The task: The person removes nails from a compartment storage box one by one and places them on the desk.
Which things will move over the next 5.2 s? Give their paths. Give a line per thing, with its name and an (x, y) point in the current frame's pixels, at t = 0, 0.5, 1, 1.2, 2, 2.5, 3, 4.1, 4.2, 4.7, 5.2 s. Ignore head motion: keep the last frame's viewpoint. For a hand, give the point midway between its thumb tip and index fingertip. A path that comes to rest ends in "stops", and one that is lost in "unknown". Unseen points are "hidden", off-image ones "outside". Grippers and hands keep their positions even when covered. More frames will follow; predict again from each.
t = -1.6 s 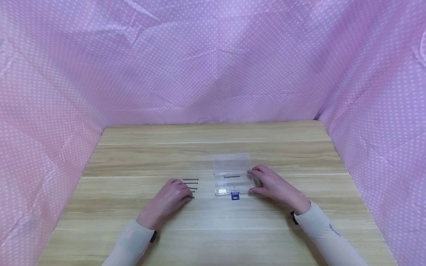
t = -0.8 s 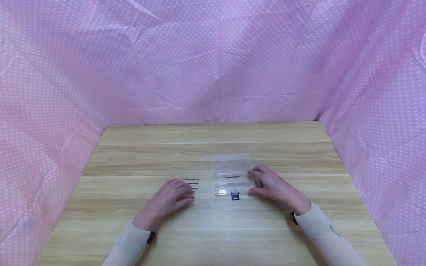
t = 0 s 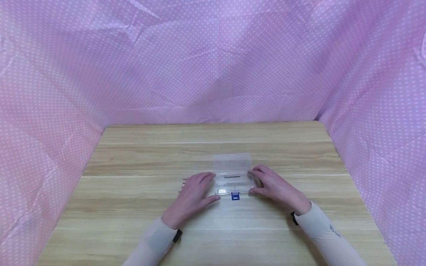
dark metal nail: (232, 177) (232, 177) (232, 177) (232, 177) (233, 177) (233, 179) (235, 175) (250, 168) (253, 168) (265, 172) (269, 178)
right hand: (248, 184) (247, 183) (237, 178) (233, 180) (231, 181) (232, 181) (233, 179) (249, 171) (251, 171) (261, 174) (268, 181)

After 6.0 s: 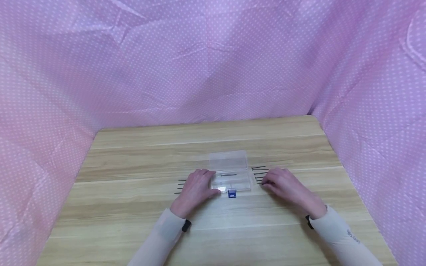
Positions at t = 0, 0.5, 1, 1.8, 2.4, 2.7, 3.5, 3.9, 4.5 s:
right hand: (263, 187) (262, 189) (262, 188) (258, 184) (242, 179) (231, 179) (223, 179) stops

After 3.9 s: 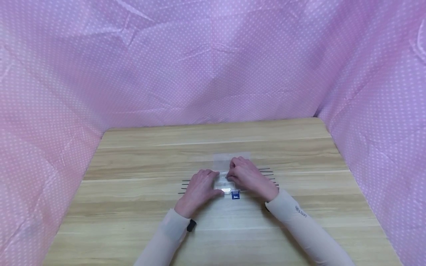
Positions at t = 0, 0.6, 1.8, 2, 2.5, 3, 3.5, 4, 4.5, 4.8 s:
dark metal nail: (228, 177) (229, 178) (228, 178) (228, 177) (230, 172) (233, 170) (240, 170) (248, 173) (255, 176) (261, 178)
right hand: (227, 181) (228, 181) (227, 181) (227, 180) (227, 176) (229, 174) (237, 173) (245, 176) (253, 180) (258, 181)

